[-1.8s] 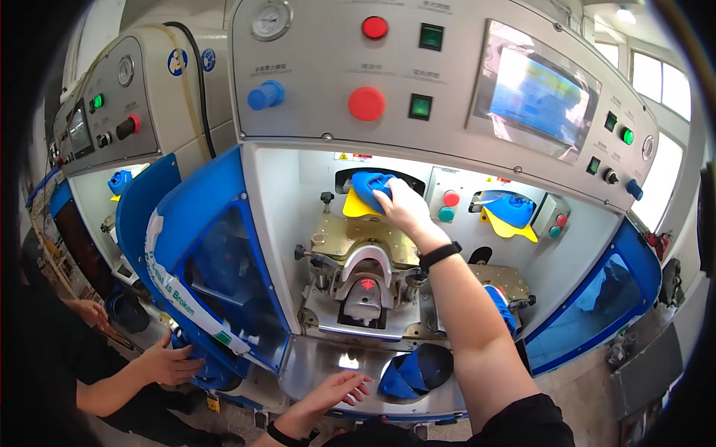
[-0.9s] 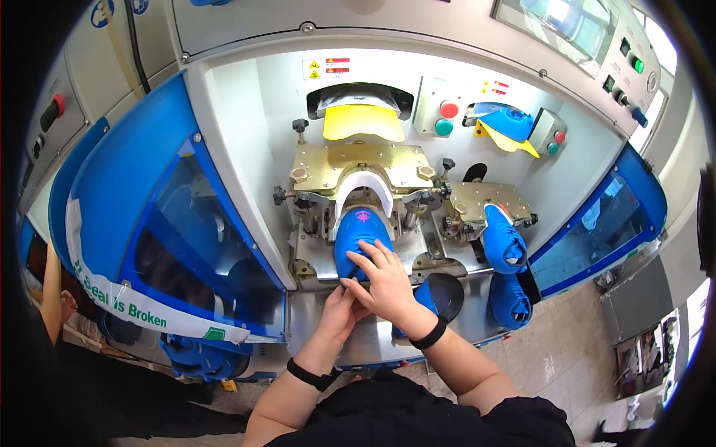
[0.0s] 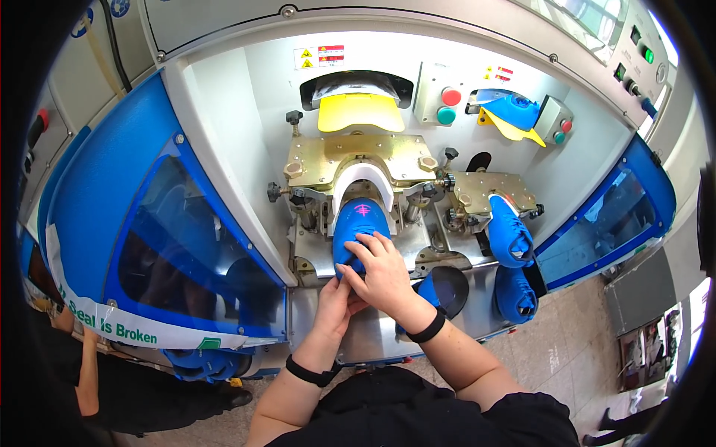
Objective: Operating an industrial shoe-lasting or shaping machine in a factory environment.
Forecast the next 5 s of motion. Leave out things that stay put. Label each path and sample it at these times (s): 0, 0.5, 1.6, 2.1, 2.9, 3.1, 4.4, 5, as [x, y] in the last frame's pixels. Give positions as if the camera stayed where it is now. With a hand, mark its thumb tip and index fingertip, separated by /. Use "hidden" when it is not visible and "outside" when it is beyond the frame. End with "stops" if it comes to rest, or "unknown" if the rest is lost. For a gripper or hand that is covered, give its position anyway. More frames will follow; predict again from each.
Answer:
blue laced shoe upper: [509, 234] [509, 234] [476, 348] [495, 311] [530, 287] [521, 291] [528, 290] [528, 290]
blue laced shoe upper: [442, 292] [442, 292] [442, 292] [442, 292] [442, 292] [442, 292] [396, 232] [356, 90]
left hand: [345, 269]/[357, 269] [345, 274]/[356, 276] [327, 270]/[348, 276] [425, 318]/[433, 332] [496, 292]/[494, 298] [477, 297]/[478, 301] [379, 258]/[389, 233] [307, 304]/[328, 285]
right hand: [345, 267]/[353, 245] [338, 279]/[348, 242] [478, 322]/[500, 306] [512, 316]/[521, 290] [530, 319]/[539, 309] [528, 314]/[537, 297] [454, 305]/[452, 291] [372, 112]/[384, 93]

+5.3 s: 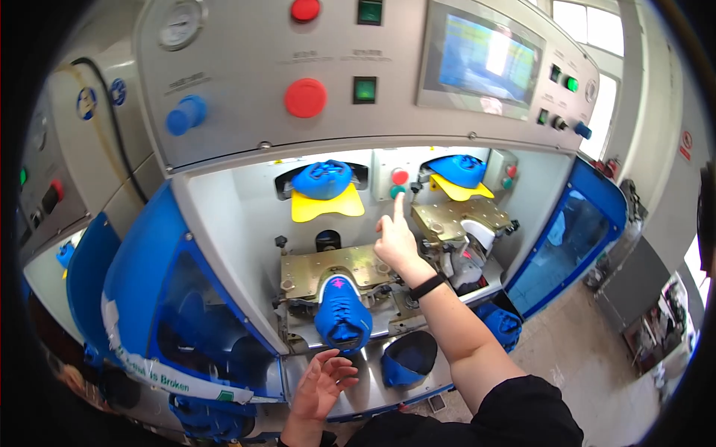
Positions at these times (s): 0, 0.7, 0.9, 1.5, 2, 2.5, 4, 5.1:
blue laced shoe upper: [458, 170] [462, 176] [474, 217] [467, 274] [463, 273] [461, 276] [469, 279] [469, 279]
blue laced shoe upper: [408, 359] [408, 359] [408, 359] [408, 359] [408, 359] [408, 359] [405, 361] [477, 196]
left hand: [313, 363]/[333, 351] [415, 360]/[431, 355] [441, 346]/[451, 346] [465, 299]/[465, 302] [461, 299]/[463, 303] [460, 299]/[463, 306] [362, 381]/[377, 391] [421, 307]/[431, 301]
right hand: [386, 238]/[382, 230] [473, 189]/[475, 182] [481, 258]/[483, 247] [482, 306]/[486, 289] [471, 295]/[472, 274] [466, 288]/[464, 268] [398, 377]/[398, 373] [494, 218]/[501, 207]

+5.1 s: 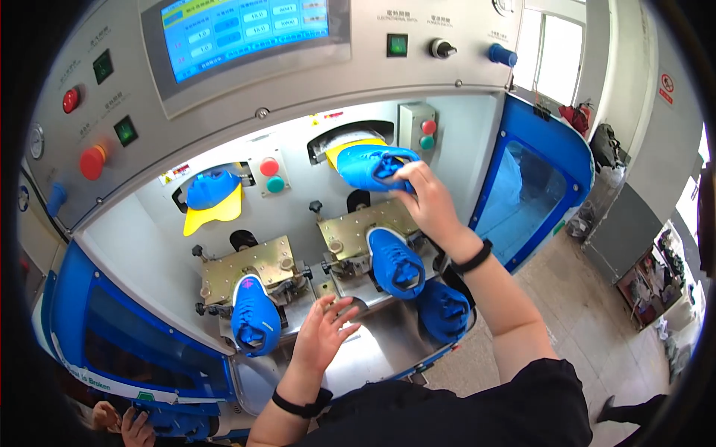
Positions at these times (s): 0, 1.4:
blue laced shoe upper: [376, 168] [356, 136]
left hand: [318, 307]/[333, 297] [387, 336]/[391, 339]
right hand: [397, 192]/[402, 178] [481, 354]/[477, 353]

